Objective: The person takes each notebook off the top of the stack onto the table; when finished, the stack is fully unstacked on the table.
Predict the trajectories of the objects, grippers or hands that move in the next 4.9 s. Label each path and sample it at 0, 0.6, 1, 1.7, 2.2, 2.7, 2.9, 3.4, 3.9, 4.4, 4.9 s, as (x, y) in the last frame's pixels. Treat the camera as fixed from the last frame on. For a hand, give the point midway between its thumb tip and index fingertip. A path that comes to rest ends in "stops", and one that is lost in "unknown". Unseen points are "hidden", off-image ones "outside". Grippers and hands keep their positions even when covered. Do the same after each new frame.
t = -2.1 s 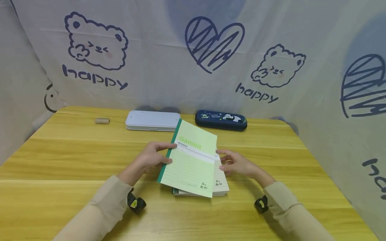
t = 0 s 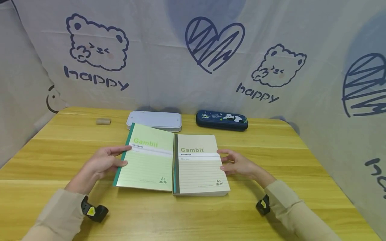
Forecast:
left hand: (132, 153) (134, 156) (134, 158) (134, 157) (149, 153) (165, 153) (173, 152) (181, 156) (182, 161) stops

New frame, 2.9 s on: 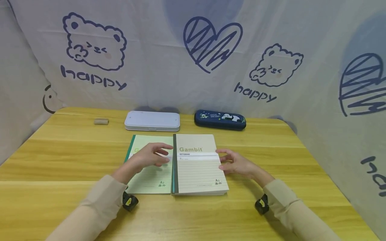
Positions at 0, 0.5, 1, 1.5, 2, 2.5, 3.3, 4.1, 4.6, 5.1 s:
beige Gambit notebook: (198, 162) (198, 162) (198, 162) (198, 162) (196, 161) (195, 161) (183, 162) (178, 155) (161, 151) (142, 148)
left hand: (171, 152) (180, 156) (181, 161) (180, 161) (178, 160) (177, 160) (170, 159) (161, 156) (147, 152) (129, 152)

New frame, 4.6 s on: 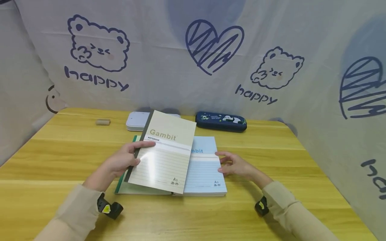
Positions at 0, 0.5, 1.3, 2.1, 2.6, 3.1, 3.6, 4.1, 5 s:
beige Gambit notebook: (163, 151) (144, 149) (108, 148) (95, 155) (98, 158) stops
left hand: (149, 153) (130, 152) (96, 149) (86, 151) (87, 157) (89, 159) (86, 155) (94, 148) (129, 144)

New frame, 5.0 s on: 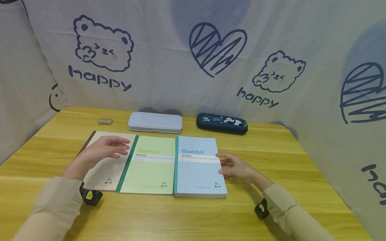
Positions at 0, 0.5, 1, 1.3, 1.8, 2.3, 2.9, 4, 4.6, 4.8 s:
light blue Gambit notebook: (199, 165) (199, 165) (199, 165) (199, 165) (199, 165) (199, 165) (198, 164) (194, 163) (190, 161) (189, 160)
left hand: (131, 144) (154, 148) (169, 153) (177, 155) (182, 159) (183, 161) (182, 161) (178, 155) stops

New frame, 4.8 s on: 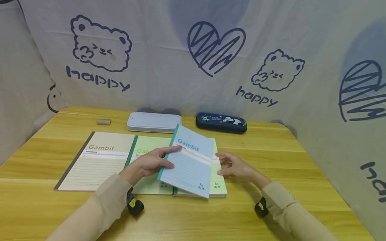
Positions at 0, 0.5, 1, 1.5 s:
light blue Gambit notebook: (189, 160) (184, 156) (167, 150) (142, 143)
left hand: (177, 154) (172, 150) (154, 145) (129, 140)

